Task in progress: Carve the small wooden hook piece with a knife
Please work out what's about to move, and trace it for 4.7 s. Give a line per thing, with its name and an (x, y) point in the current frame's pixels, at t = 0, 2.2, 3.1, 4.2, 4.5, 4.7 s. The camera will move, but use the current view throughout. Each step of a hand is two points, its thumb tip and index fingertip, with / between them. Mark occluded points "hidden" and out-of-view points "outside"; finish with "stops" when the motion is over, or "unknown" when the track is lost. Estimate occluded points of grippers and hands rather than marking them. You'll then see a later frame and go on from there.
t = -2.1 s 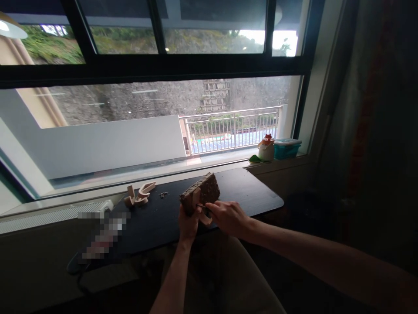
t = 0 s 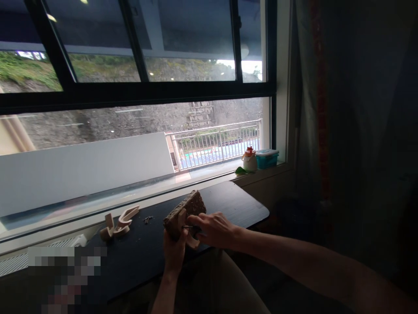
right hand: (196, 234)/(190, 221) (188, 240)/(185, 236) (194, 223)/(193, 226) (198, 227)/(196, 227) (198, 233)/(193, 233) (192, 236)/(188, 235)

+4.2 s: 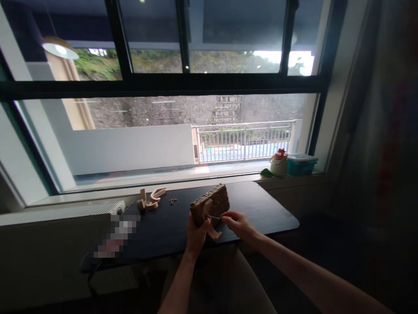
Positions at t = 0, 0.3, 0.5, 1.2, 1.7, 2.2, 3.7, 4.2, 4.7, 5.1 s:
curved wooden hook piece: (210, 226) (210, 223) (209, 221) (210, 222) (210, 223) (210, 222) (211, 224) (210, 222) (211, 222) (207, 215)
right hand: (223, 218)/(220, 218) (223, 223)/(217, 222) (217, 225)/(213, 223) (220, 228)/(213, 224) (216, 221)/(212, 218) (220, 224)/(213, 217) (215, 218)/(212, 222) (224, 223)/(216, 220) (220, 216)/(216, 218) (216, 228)/(212, 223)

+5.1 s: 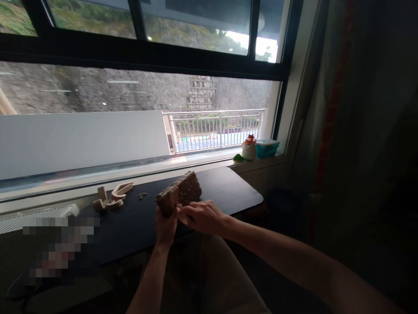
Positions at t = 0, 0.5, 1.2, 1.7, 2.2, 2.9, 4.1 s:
curved wooden hook piece: (177, 206) (180, 212) stops
right hand: (185, 217)/(181, 213) (189, 209)/(186, 200) (188, 208)/(186, 205) (188, 212)/(184, 210) (190, 212)/(184, 208) (187, 211)/(184, 202) (186, 209)/(184, 210)

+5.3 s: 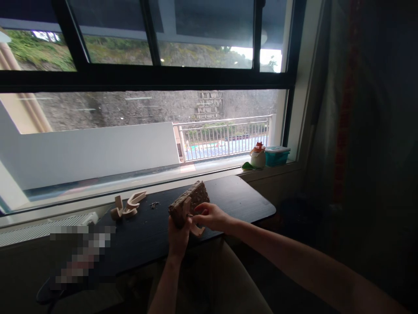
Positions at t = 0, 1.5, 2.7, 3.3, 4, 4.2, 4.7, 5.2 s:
small black-handled knife tool: (195, 216) (198, 224) (198, 226) (197, 200) (192, 198) (188, 198) (189, 199) (183, 206)
right hand: (194, 219)/(194, 215) (196, 230)/(195, 225) (197, 233)/(195, 230) (192, 209)/(190, 194) (190, 204)/(189, 199) (187, 203)/(188, 199) (188, 204)/(190, 199) (181, 209)/(185, 204)

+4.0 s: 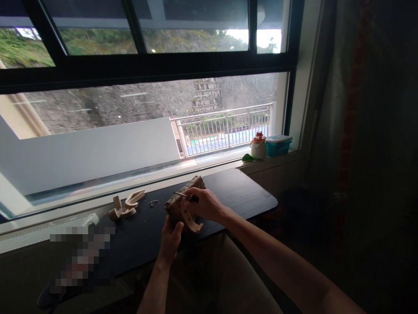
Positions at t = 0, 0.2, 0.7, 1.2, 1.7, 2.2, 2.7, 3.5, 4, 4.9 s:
brown textured rectangular block: (184, 199) (184, 199) (185, 198) (184, 197) (182, 216) (191, 212) stops
curved wooden hook piece: (187, 218) (188, 218) (188, 218) (188, 219) (176, 211) (184, 218) (177, 220) (178, 216) (183, 218) (187, 214)
small black-handled knife tool: (187, 196) (183, 197) (184, 198) (178, 205) (196, 201) (205, 200) (178, 219) (181, 212) (190, 195) (216, 199)
left hand: (183, 220)/(180, 210) (184, 220)/(179, 209) (184, 219)/(180, 211) (180, 215)/(178, 210) (183, 218)/(184, 219) (164, 227)/(164, 219) (177, 225)/(177, 216) (180, 216)/(179, 212) (177, 218)/(175, 216) (177, 212)/(176, 214)
right hand: (185, 203)/(184, 197) (182, 202)/(183, 197) (183, 203)/(186, 198) (176, 209)/(181, 203) (190, 209)/(192, 201) (200, 206)/(202, 206) (187, 216)/(185, 218) (186, 212)/(188, 214) (192, 199)/(191, 200) (212, 204)/(211, 205)

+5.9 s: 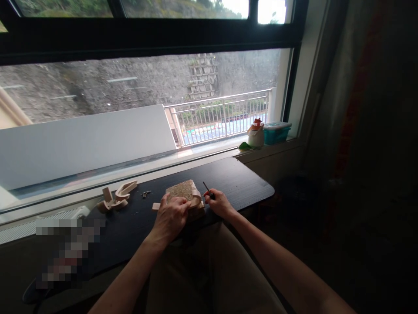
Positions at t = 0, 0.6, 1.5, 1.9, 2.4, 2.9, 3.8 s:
curved wooden hook piece: (195, 201) (194, 200) (187, 203) (187, 205) (186, 206) (193, 200) (195, 194)
left hand: (186, 210)/(195, 208) (190, 203)/(191, 207) (172, 206)/(173, 204) (173, 212)/(176, 210) (174, 217)/(177, 212) (188, 207)/(185, 212) (191, 208)/(190, 206)

